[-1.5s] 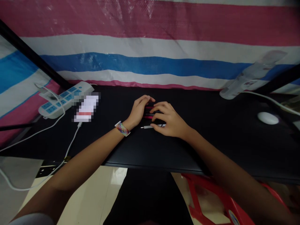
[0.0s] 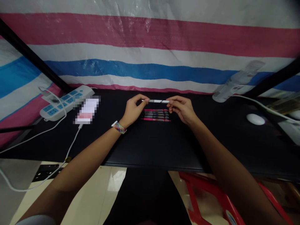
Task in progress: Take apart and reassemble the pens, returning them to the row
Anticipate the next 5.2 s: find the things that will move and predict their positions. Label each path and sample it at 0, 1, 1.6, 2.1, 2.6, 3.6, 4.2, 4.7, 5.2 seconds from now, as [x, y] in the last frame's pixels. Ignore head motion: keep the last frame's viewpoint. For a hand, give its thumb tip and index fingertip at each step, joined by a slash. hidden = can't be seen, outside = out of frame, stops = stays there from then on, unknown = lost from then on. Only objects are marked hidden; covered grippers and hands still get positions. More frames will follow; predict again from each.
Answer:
white pen: [156, 101] [156, 97] [156, 100] [156, 100] [157, 100] [160, 98] [162, 96] [164, 96] [159, 101]
left hand: [149, 98]/[149, 101] [147, 101]/[144, 94] [147, 96]/[145, 102] [146, 99]/[144, 99] [146, 96]/[144, 104] [142, 97]/[143, 94] [141, 97]/[141, 94] [141, 96]/[141, 94] [146, 100]/[146, 98]
right hand: [168, 101]/[167, 100] [167, 99]/[167, 98] [166, 99]/[166, 97] [165, 100]/[166, 99] [165, 100]/[166, 98] [171, 98]/[174, 96] [175, 97]/[177, 95] [176, 97]/[178, 95] [169, 100]/[171, 98]

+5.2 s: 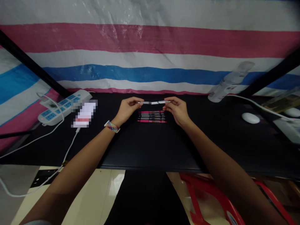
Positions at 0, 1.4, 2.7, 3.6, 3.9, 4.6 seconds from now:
left hand: [142, 103]/[142, 100] [142, 100]/[144, 98] [146, 102]/[144, 106] [147, 103]/[146, 100] stops
right hand: [165, 101]/[166, 99] [162, 102]/[162, 100] [162, 100]/[162, 101] [170, 99]/[160, 97] [172, 98]/[160, 98] [172, 97]/[161, 97]

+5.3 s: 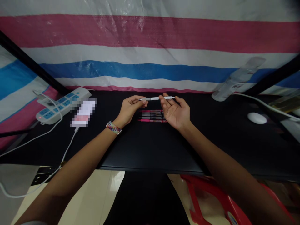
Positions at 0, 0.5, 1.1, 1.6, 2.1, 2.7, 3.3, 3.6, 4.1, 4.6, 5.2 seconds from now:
white pen: [157, 98] [157, 99] [156, 99] [156, 99] [156, 99] [154, 101] [154, 108] [154, 109] [155, 109] [155, 113] [155, 112]
left hand: [147, 101]/[146, 99] [147, 101]/[146, 99] [147, 101]/[147, 99] [148, 102]/[147, 100] [148, 102]/[147, 100] [146, 102]/[145, 100] [145, 108]/[147, 108] [144, 108]/[147, 108] [150, 105]/[152, 104] [149, 108]/[151, 109] [147, 111]/[152, 108]
right hand: [173, 96]/[162, 96] [173, 96]/[163, 95] [172, 97]/[164, 95] [172, 97]/[164, 96] [172, 98]/[165, 95] [163, 100]/[162, 100] [162, 107]/[158, 108] [162, 107]/[158, 108] [161, 105]/[157, 102] [162, 110]/[156, 106] [162, 111]/[156, 105]

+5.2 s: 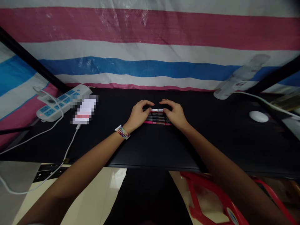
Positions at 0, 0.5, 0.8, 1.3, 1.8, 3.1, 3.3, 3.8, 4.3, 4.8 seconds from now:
white pen: [157, 110] [158, 110] [158, 110] [157, 112] [155, 120] stops
pink pen: [157, 122] [157, 123] [157, 123] [156, 125] [155, 135] [160, 106] [158, 98] stops
bunch of grey and pink pens: [157, 117] [157, 117] [158, 116] [157, 119] [155, 127] stops
left hand: [149, 108]/[154, 106] [150, 111]/[156, 109] [149, 107]/[154, 105] [149, 104]/[153, 104] [147, 111]/[152, 112] [154, 104]/[155, 105] [149, 97]/[149, 101] [149, 100]/[147, 103] stops
right hand: [164, 109]/[158, 102] [165, 113]/[157, 104] [166, 106]/[161, 102] [164, 108]/[159, 101] [164, 117]/[157, 110] [165, 106]/[164, 105] [164, 99]/[164, 97] stops

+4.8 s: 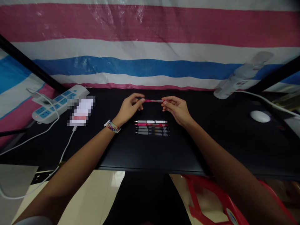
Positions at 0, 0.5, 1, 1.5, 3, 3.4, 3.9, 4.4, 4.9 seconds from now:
left hand: [146, 100]/[144, 102] [142, 99]/[142, 99] [138, 97]/[140, 96] [138, 98]/[138, 95] [145, 101]/[144, 104] [144, 97]/[140, 109] [145, 99]/[143, 104] [146, 101]/[144, 104] [145, 100]/[146, 98]
right hand: [161, 102]/[162, 100] [164, 99]/[164, 99] [167, 97]/[167, 99] [168, 99]/[169, 97] [162, 104]/[162, 101] stops

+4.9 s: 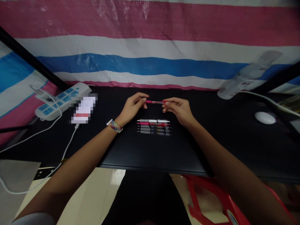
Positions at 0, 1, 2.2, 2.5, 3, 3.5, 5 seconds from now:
left hand: [148, 99]/[149, 97] [150, 104]/[147, 103] [150, 102]/[149, 99] stops
right hand: [163, 102]/[163, 101] [164, 101]/[164, 101] [166, 98]/[161, 97] [174, 95]/[163, 94] [174, 96]/[165, 95] stops

